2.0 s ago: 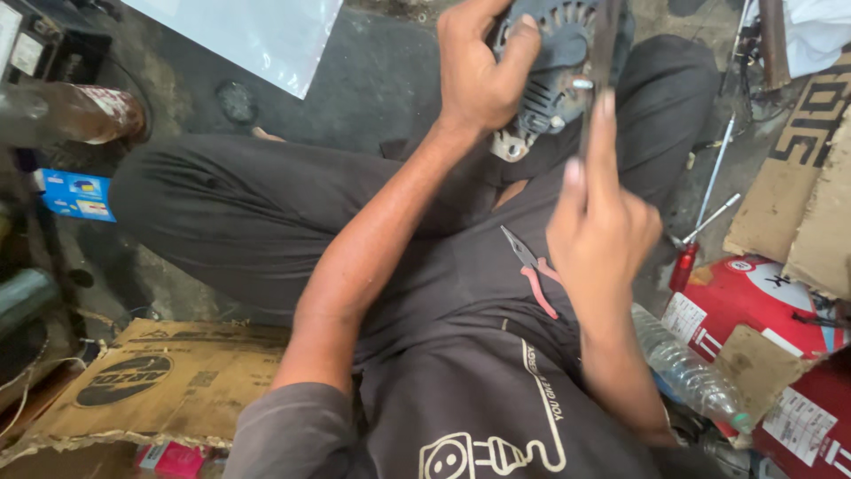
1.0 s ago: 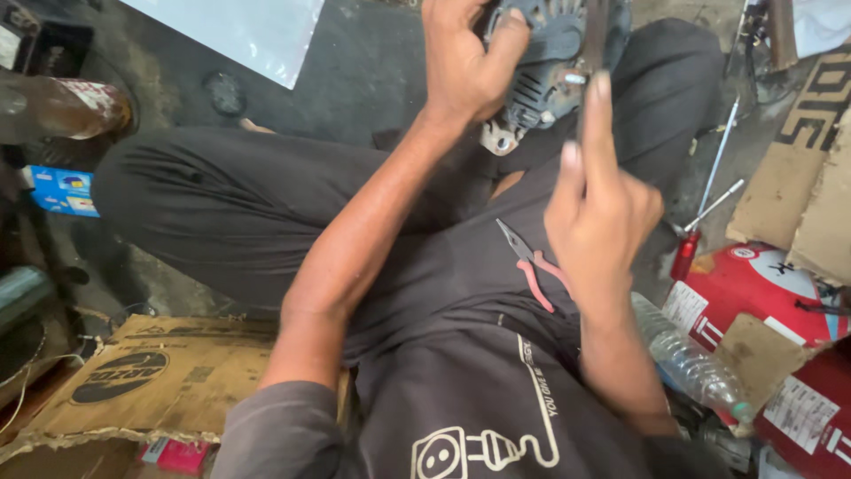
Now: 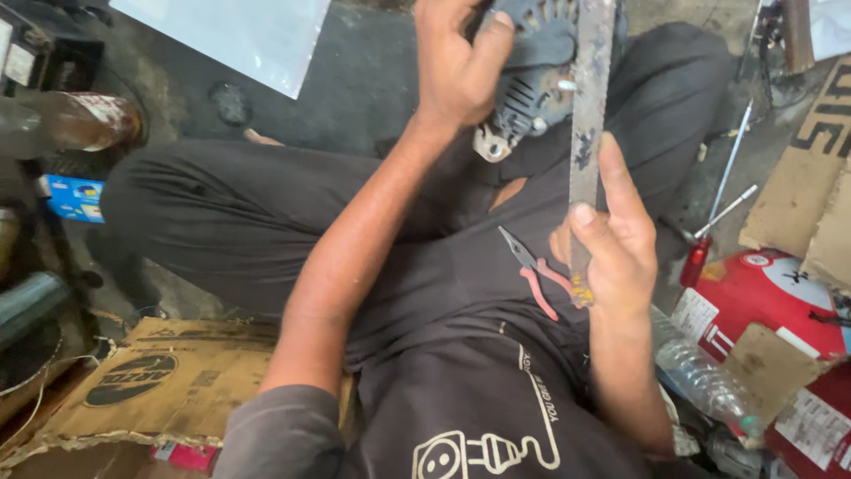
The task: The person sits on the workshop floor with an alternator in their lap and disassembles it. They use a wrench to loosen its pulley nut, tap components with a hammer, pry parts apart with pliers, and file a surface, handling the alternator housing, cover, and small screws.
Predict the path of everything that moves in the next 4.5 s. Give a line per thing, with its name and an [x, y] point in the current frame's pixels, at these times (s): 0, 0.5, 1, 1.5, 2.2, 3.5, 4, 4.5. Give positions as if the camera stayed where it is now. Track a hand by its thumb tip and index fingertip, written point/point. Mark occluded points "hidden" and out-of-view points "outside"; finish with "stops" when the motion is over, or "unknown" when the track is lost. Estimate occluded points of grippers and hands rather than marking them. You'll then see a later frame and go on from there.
flat metal saw blade with yellow end: [588, 133] [651, 125] [583, 113] [582, 109] [577, 125] [581, 212] [591, 203] [546, 218]
left hand: [503, 19]/[500, 12] [492, 19]/[496, 5] [513, 22]/outside [515, 18]/[514, 1] [502, 26]/[501, 9] [482, 29]/[482, 18] [558, 103]/[536, 6] outside
right hand: [580, 209]/[600, 139] [610, 184]/[691, 132] [566, 169]/[602, 107] [568, 176]/[593, 117] [553, 180]/[585, 118] [583, 266]/[612, 203] [584, 241]/[596, 209] [632, 148]/[658, 111]

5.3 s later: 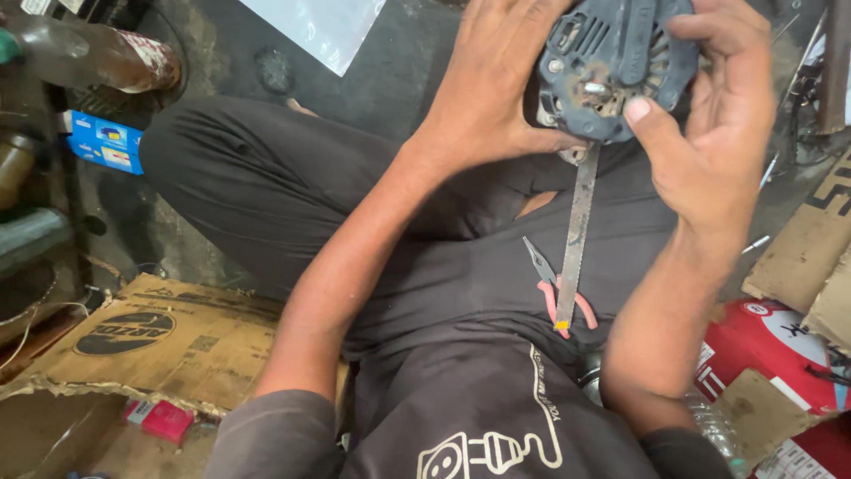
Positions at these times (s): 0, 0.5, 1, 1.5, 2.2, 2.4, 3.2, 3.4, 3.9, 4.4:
alternator with dark plastic cover: [614, 64] [616, 67] [616, 66] [600, 100] [605, 103] [615, 83] [615, 69] [616, 71] [619, 69] [628, 64]
left hand: [573, 147]/outside [574, 154]/outside [582, 159]/outside [580, 168]/[578, 5] [598, 180]/[573, 2] [613, 171]/[573, 5] [595, 156]/outside [597, 152]/outside [585, 142]/outside [601, 145]/outside
right hand: [622, 100]/[675, 37] [637, 118]/[652, 87] [668, 136]/[675, 115] [655, 94]/[683, 75] [671, 116]/[693, 89] [631, 165]/[659, 133] outside/[678, 11] outside outside outside

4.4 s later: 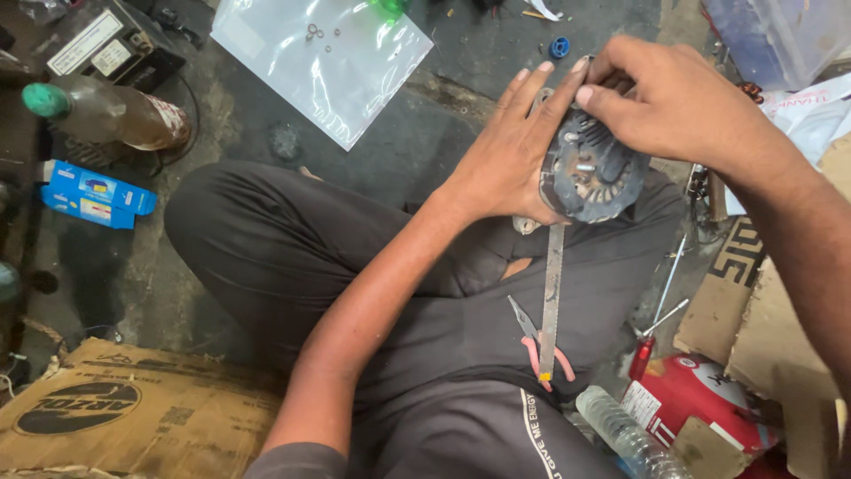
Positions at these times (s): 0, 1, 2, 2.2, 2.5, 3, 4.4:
alternator with dark plastic cover: [593, 162] [591, 176] [613, 166] [577, 166] [582, 160] [577, 164] [574, 165]
left hand: [572, 221]/[574, 71] [550, 227]/[584, 85] [640, 171]/[582, 76] [587, 136]/[566, 65] [568, 125]/[559, 82] [574, 134]/[552, 126] [564, 122]/[543, 110]
right hand: [588, 98]/[604, 79] [585, 101]/[600, 94] [628, 195]/[642, 136] [610, 175]/[595, 153] [634, 166]/[610, 154] [628, 155]/[626, 134] [607, 153]/[621, 122]

